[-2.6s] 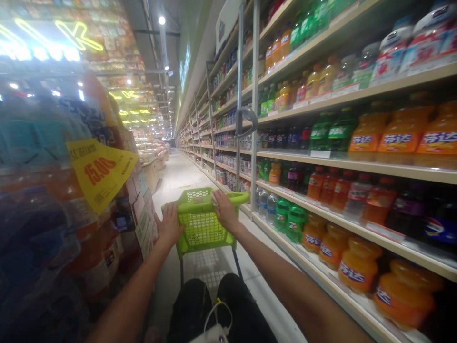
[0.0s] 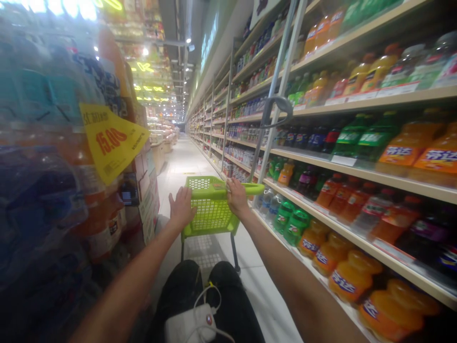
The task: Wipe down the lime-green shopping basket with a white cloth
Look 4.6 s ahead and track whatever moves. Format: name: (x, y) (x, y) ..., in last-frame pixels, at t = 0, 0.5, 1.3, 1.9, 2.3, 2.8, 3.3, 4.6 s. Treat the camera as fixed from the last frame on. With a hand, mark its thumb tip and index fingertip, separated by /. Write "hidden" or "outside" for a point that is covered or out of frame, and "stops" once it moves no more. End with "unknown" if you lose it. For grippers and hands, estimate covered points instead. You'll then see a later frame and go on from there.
white cloth: (228, 183) (220, 187) (239, 189) (244, 190) (243, 189) (238, 192) (239, 200) (238, 205)
left hand: (195, 205)/(191, 188) (212, 209)/(210, 191) (226, 216)/(225, 196) (228, 219)/(230, 198) (223, 220)/(223, 199) (219, 221)/(220, 201) (220, 221)/(223, 201) (222, 234)/(228, 216)
right hand: (230, 191)/(226, 181) (224, 194)/(217, 183) (241, 192)/(234, 185) (244, 195)/(240, 189) (243, 199)/(238, 190) (239, 201)/(232, 193) (244, 213)/(235, 204) (244, 218)/(235, 211)

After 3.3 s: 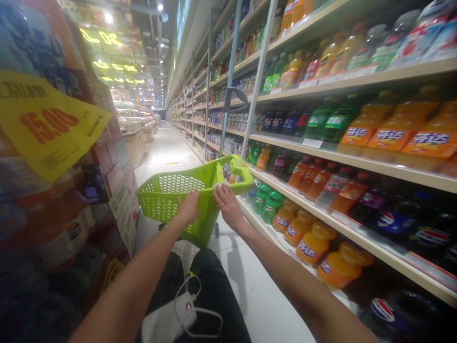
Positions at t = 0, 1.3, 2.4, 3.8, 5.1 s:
white cloth: (216, 189) (216, 194) (210, 188) (212, 200) (210, 196)
left hand: (198, 212)/(200, 191) (200, 225)/(207, 205) (192, 221)/(196, 202) (195, 218)/(199, 200) (195, 212)/(198, 194)
right hand: (221, 201)/(212, 194) (222, 207)/(213, 200) (214, 200)/(206, 193) (218, 212)/(208, 206) (216, 206)/(206, 200)

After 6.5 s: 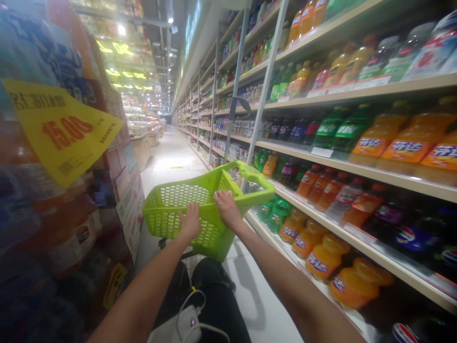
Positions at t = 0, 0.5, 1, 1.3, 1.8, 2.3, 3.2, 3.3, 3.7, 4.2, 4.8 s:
white cloth: (216, 195) (209, 200) (213, 204) (216, 207) (209, 207) (187, 207) (176, 209) (164, 211) (173, 210) (151, 210) (148, 210)
left hand: (196, 224)/(198, 204) (192, 229)/(193, 208) (212, 209)/(212, 197) (212, 211)/(215, 201) (210, 211)/(210, 203) (192, 212)/(195, 206) (173, 215)/(179, 208) (161, 215)/(165, 208) (168, 215)/(168, 206) (145, 214)/(146, 203) (146, 215)/(152, 208)
right hand: (223, 203)/(214, 196) (217, 208)/(208, 199) (212, 215)/(208, 201) (223, 215)/(217, 199) (221, 216)/(215, 201) (223, 217)/(216, 204) (209, 220)/(203, 211) stops

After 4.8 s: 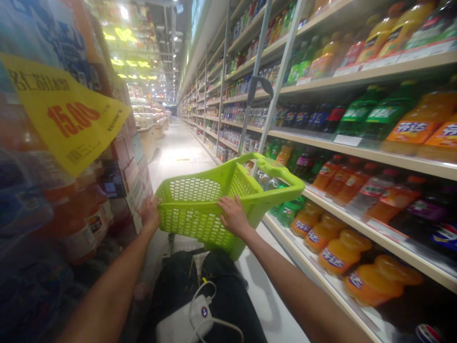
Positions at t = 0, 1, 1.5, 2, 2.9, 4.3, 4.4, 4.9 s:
white cloth: (157, 201) (201, 199) (213, 199) (221, 200) (246, 185) (242, 196) (229, 208) (212, 204)
left hand: (156, 207)/(161, 199) (195, 207)/(203, 198) (209, 208)/(212, 194) (213, 197)/(224, 194) (211, 214)/(205, 198) (199, 215)/(197, 196) (199, 215)/(198, 196) (182, 215)/(183, 197)
right hand: (222, 213)/(216, 204) (225, 213)/(215, 201) (219, 211)/(214, 197) (218, 202)/(224, 192) (252, 197)/(240, 187) (243, 210)/(235, 197) (234, 220)/(224, 211) (214, 215)/(205, 208)

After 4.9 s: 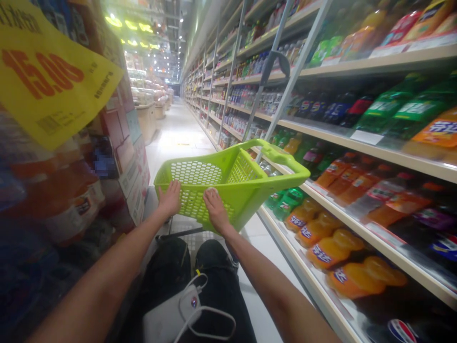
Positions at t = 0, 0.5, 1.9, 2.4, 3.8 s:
white cloth: (210, 192) (170, 185) (192, 206) (202, 204) (272, 189)
left hand: (178, 202)/(180, 183) (150, 203)/(154, 186) (172, 216)/(179, 200) (186, 215)/(194, 199) (209, 220)/(219, 204)
right hand: (211, 205)/(202, 196) (172, 196)/(164, 189) (195, 217)/(187, 209) (204, 216)/(197, 208) (270, 206)/(272, 190)

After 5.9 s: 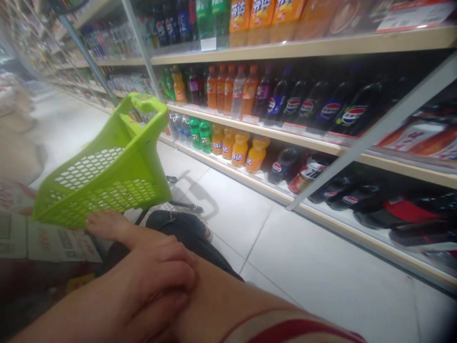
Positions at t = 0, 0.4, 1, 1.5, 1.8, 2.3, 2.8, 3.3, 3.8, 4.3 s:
lime-green shopping basket cart: (114, 171) (114, 171) (114, 171) (114, 171) (112, 180) (115, 178) (109, 179) (117, 178) (115, 176) (119, 175)
white cloth: hidden hidden (83, 206) (127, 194) (144, 133) (137, 178) (136, 170) (149, 181) (129, 174) (98, 183)
left hand: (218, 328)/(229, 321) (113, 214)/(116, 215) (97, 205)/(95, 203) (132, 207)/(135, 204) (133, 195)/(127, 179) (145, 198)/(142, 191) (141, 189)/(142, 179) (132, 206)/(135, 189) (124, 207)/(124, 188) (102, 221)/(98, 202)
right hand: (92, 226)/(94, 228) (92, 213)/(95, 210) (98, 204)/(99, 195) (138, 206)/(123, 196) (150, 150)/(140, 137) (147, 187)/(134, 180) (148, 179)/(135, 171) (153, 191)/(145, 191) (135, 188)/(125, 186) (107, 197)/(94, 196)

